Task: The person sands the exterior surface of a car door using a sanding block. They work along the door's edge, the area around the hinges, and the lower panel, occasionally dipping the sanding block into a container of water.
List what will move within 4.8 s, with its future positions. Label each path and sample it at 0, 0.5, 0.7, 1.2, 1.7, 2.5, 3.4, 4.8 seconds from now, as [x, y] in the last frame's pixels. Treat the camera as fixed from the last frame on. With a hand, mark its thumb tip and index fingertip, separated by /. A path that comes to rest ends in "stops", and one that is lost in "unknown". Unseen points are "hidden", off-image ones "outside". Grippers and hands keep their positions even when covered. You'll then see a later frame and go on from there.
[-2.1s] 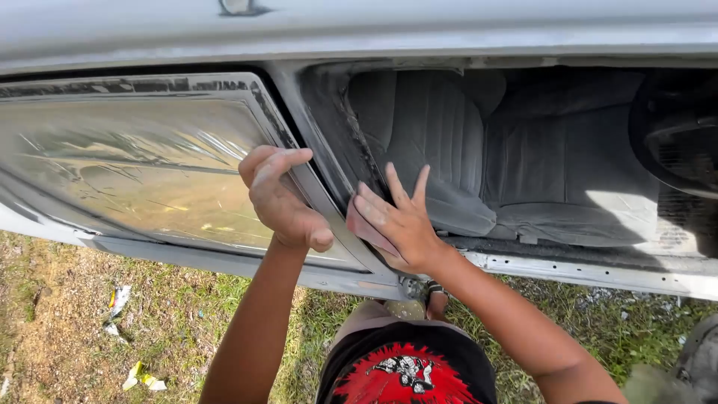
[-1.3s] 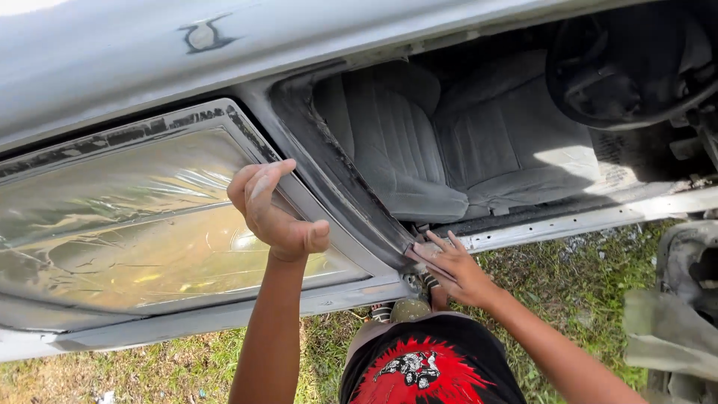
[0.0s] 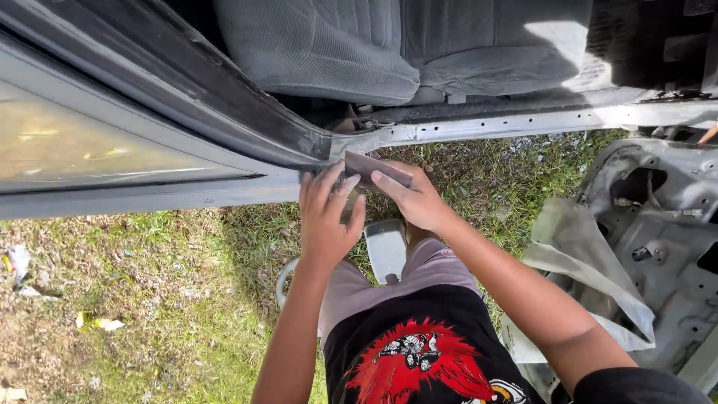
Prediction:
reddish-brown folded sandpaper: [376, 171] [366, 165] [365, 157] [346, 161] [325, 181] [348, 187] [322, 185] [370, 189]
left hand: [361, 196]/[358, 179] [347, 176]/[340, 169] [341, 191]/[341, 187] [332, 214]/[322, 225] [330, 213]/[331, 207] [323, 214]/[291, 195] [328, 207]/[295, 197] [360, 219]/[347, 208]
right hand: [374, 172]/[356, 164] [364, 171]/[349, 160] [368, 164]/[361, 153] [348, 170]/[345, 162] [326, 185]/[319, 182] [353, 196]/[345, 185] [331, 189]/[322, 182] [375, 193]/[375, 180]

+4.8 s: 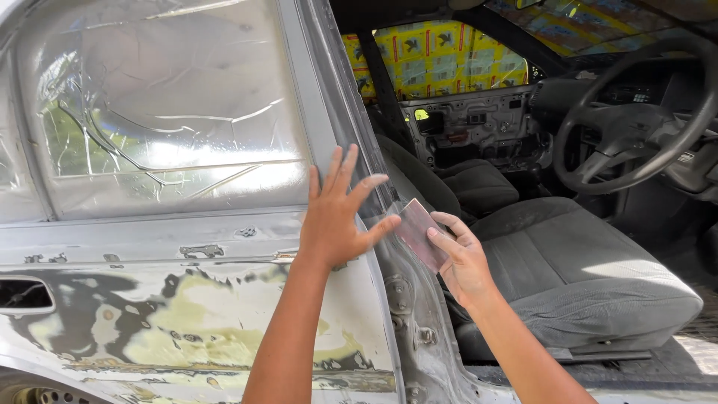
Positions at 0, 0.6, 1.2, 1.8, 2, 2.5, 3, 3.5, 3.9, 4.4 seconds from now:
reddish-brown folded sandpaper: [422, 233] [403, 230] [440, 224] [372, 153] [392, 208] [393, 210] [384, 191] [383, 192] [412, 254] [451, 254]
left hand: [403, 222]/[387, 177] [388, 221]/[398, 213] [398, 214]/[392, 192] [375, 197]/[353, 153] [381, 197]/[351, 149] [382, 194]/[363, 164] [376, 192]/[329, 151] [382, 192]/[335, 149] [369, 189]/[352, 166] [375, 193]/[352, 159]
right hand: [429, 229]/[428, 216] [412, 242]/[405, 212] [430, 220]/[439, 225] [377, 175]/[374, 142] [396, 221]/[390, 189] [399, 233]/[395, 199] [387, 213]/[386, 177] [387, 213]/[383, 178] [417, 267]/[406, 238] [451, 260]/[445, 245]

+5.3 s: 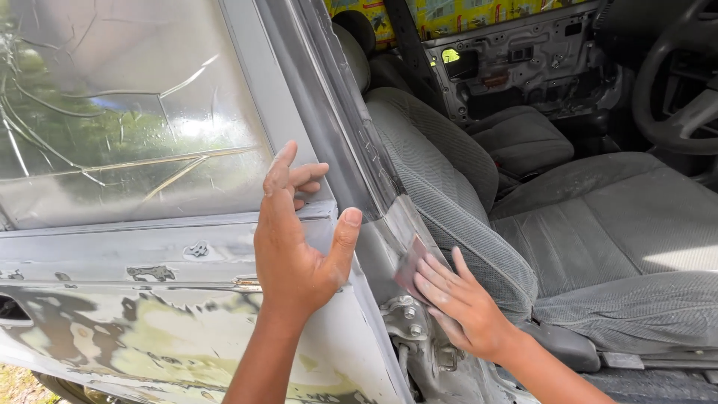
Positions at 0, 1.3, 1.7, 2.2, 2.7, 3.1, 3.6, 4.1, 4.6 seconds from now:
reddish-brown folded sandpaper: [415, 272] [425, 280] [416, 269] [418, 271] [447, 295] [500, 325] [474, 312] [402, 233] [403, 254]
left hand: [351, 212]/[298, 151] [378, 205]/[338, 160] [377, 206]/[341, 163] [384, 208]/[308, 151] [375, 210]/[303, 149] [371, 215]/[326, 160] [371, 217]/[356, 190] [377, 214]/[362, 188] [372, 209]/[360, 178]
right hand: [431, 307]/[418, 280] [442, 313]/[427, 286] [428, 303]/[418, 269] [436, 306]/[422, 278] [475, 323]/[454, 295] [534, 321]/[518, 301] [492, 308]/[488, 289] [408, 252]/[406, 211] [408, 283]/[405, 241]

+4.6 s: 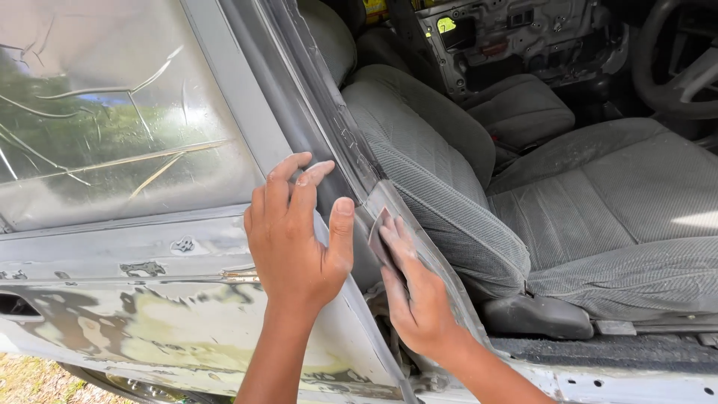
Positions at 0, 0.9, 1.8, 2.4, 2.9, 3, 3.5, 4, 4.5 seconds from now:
reddish-brown folded sandpaper: [384, 241] [383, 225] [358, 183] [406, 256] [442, 289] [444, 295] [455, 303] [479, 323] [467, 266]
left hand: [342, 200]/[333, 168] [345, 212]/[332, 158] [339, 208]/[317, 156] [349, 207]/[317, 153] [359, 200]/[330, 155] [361, 200]/[332, 155] [361, 202]/[329, 157] [376, 204]/[353, 170] [372, 236]/[357, 211]
right hand: [390, 270]/[385, 228] [391, 246]/[381, 206] [368, 221]/[357, 179] [414, 281]/[405, 250] [450, 314]/[442, 287] [452, 318]/[444, 290] [466, 320]/[451, 293] [492, 340]/[479, 318] [476, 272]/[474, 256]

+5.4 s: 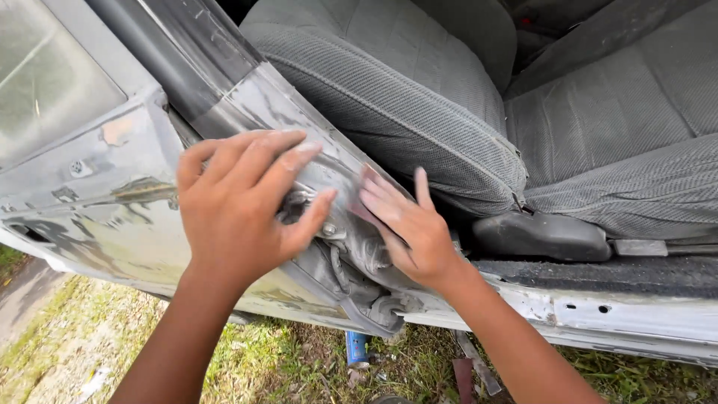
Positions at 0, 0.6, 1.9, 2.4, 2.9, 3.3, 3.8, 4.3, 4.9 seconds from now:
reddish-brown folded sandpaper: [370, 200] [358, 185] [365, 193] [335, 177] [303, 150] [379, 207] [425, 254] [379, 205] [394, 220]
left hand: [335, 181]/[317, 149] [360, 213]/[352, 172] [343, 203]/[305, 163] [335, 207]/[281, 159] [330, 209]/[276, 156] [354, 206]/[331, 170] [401, 260]/[414, 244] [410, 246]/[417, 210] [392, 243]/[393, 225]
right hand: [380, 220]/[363, 200] [355, 207]/[343, 178] [382, 212]/[360, 190] [353, 201]/[330, 176] [319, 177]/[300, 148] [392, 221]/[375, 204] [423, 266]/[418, 247] [395, 246]/[383, 211] [400, 240]/[385, 216]

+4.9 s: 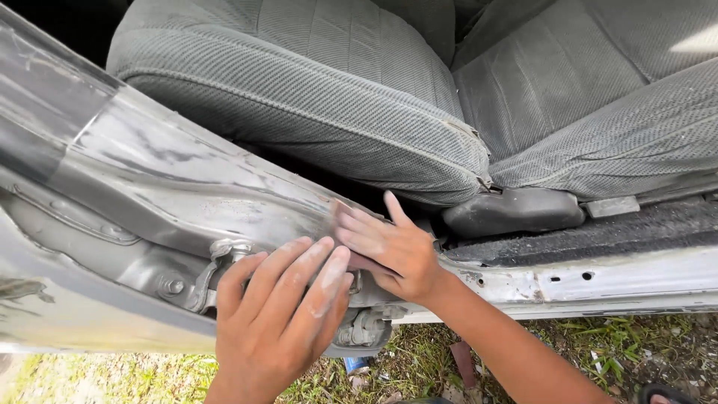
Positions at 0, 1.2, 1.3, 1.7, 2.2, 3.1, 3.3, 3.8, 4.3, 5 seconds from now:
reddish-brown folded sandpaper: [352, 237] [380, 255] [350, 238] [415, 270] [457, 288] [445, 284] [400, 260] [412, 269] [273, 206] [348, 195]
left hand: [347, 279]/[344, 257] [342, 270]/[353, 246] [342, 261]/[348, 231] [359, 256]/[333, 241] [363, 262]/[344, 245] [390, 290]/[383, 278] [380, 298]/[376, 283] [342, 332]/[299, 329] [316, 327]/[296, 315] [196, 298]/[175, 281]
right hand: [364, 258]/[342, 234] [394, 263]/[373, 248] [360, 255]/[341, 235] [421, 278]/[410, 263] [470, 307]/[451, 273] [447, 291]/[439, 272] [399, 271]/[393, 253] [409, 269]/[407, 257] [266, 213]/[262, 199] [324, 188]/[351, 192]

